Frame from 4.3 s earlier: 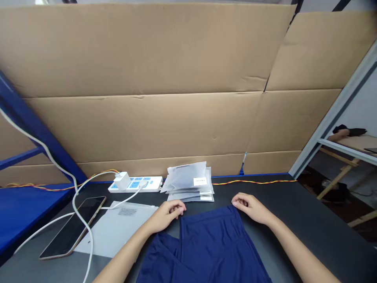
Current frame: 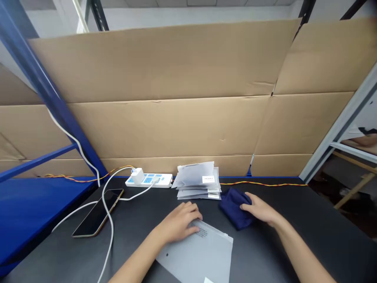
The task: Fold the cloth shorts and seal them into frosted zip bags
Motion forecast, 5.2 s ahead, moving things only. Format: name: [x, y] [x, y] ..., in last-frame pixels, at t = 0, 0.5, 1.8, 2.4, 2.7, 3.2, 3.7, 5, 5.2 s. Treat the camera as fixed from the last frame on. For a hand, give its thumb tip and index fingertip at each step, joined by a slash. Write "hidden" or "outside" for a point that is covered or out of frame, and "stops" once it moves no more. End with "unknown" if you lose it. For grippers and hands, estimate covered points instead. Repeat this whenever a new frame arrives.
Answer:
navy blue cloth shorts: [237, 208] [221, 210] [225, 246] [223, 237] [215, 229] [215, 229] [219, 246] [210, 253] [206, 250]
frosted zip bag: [199, 253] [207, 247] [221, 263] [222, 261] [219, 254] [220, 253] [221, 257] [207, 251] [205, 249]
left hand: [198, 228]/[202, 220] [201, 229]/[205, 231] [217, 244]/[208, 242] [212, 235]/[207, 243] [208, 236]/[205, 231] [209, 242]/[204, 235] [209, 243]/[200, 242] [201, 219]/[202, 226] [212, 226]/[209, 230]
right hand: [243, 205]/[239, 197] [224, 211]/[220, 199] [229, 255]/[224, 246] [219, 223]/[227, 242] [219, 214]/[216, 220] [220, 216]/[217, 221] unknown

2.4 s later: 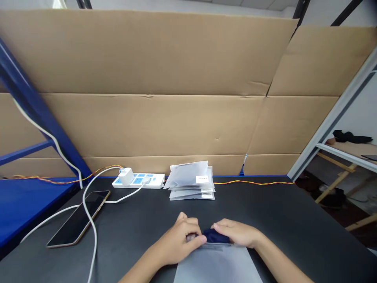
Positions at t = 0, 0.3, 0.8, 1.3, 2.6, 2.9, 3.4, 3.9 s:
navy blue cloth shorts: [216, 238] [209, 230] [209, 231] [213, 247] [203, 258] [199, 256] [205, 229] [196, 207]
frosted zip bag: [216, 266] [213, 258] [214, 257] [215, 260] [201, 256] [197, 256] [206, 230] [196, 208]
left hand: [205, 239]/[201, 247] [201, 240]/[199, 234] [203, 245]/[197, 239] [202, 247]/[193, 246] [194, 223]/[195, 229] [206, 229]/[202, 233] [185, 211]/[180, 217] [172, 198]/[182, 211]
right hand: [213, 226]/[220, 244] [213, 216]/[210, 222] [214, 218]/[210, 223] unknown

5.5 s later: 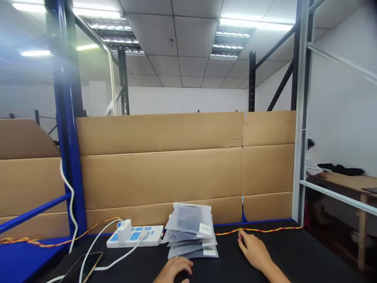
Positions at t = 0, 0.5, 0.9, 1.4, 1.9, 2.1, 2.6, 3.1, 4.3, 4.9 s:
navy blue cloth shorts: [188, 219] [188, 219] [188, 219] [188, 219] [188, 219] [188, 219] [188, 219] [188, 219] [188, 219] [211, 240]
frosted zip bag: [190, 219] [190, 219] [190, 219] [190, 219] [190, 219] [190, 219] [190, 219] [190, 219] [190, 219] [212, 241]
right hand: [242, 239]/[240, 241] [240, 237]/[238, 240] [238, 236]/[236, 239] [240, 241]/[240, 244] [236, 246]/[231, 240] [236, 245]/[231, 240] [236, 245]/[231, 240] [236, 245]/[231, 240] [234, 243]/[231, 239] [239, 227]/[235, 234]

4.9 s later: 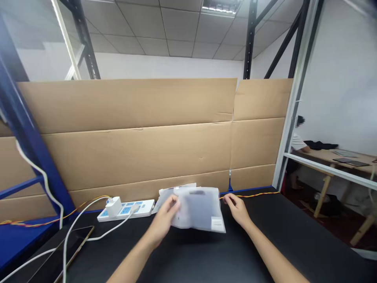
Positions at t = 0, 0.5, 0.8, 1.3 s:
navy blue cloth shorts: [197, 209] [212, 269] [198, 260] [194, 260]
frosted zip bag: [198, 209] [210, 268] [197, 258] [196, 257]
left hand: [181, 202]/[180, 209] [198, 232]/[196, 242] [184, 219]/[182, 229] [180, 217]/[180, 225]
right hand: [224, 196]/[220, 202] [198, 236]/[202, 241] [206, 239]/[210, 242] [206, 237]/[200, 234]

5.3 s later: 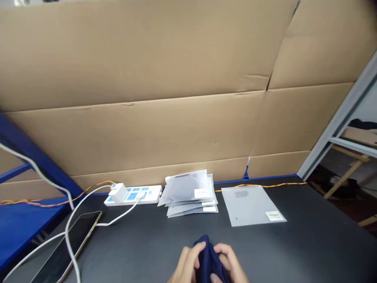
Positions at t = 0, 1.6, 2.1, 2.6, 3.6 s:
navy blue cloth shorts: hidden [206, 274] [207, 260] [205, 259] [197, 248]

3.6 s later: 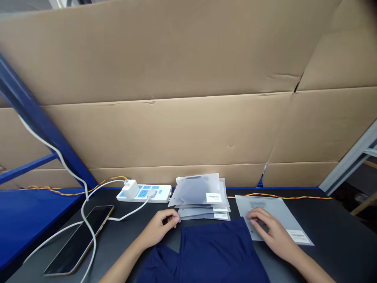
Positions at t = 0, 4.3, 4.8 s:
navy blue cloth shorts: [209, 255] outside hidden
frosted zip bag: [272, 218] [272, 218] [266, 241]
left hand: [180, 217]/[179, 225] [261, 273]/[271, 281] [244, 276]/[253, 265]

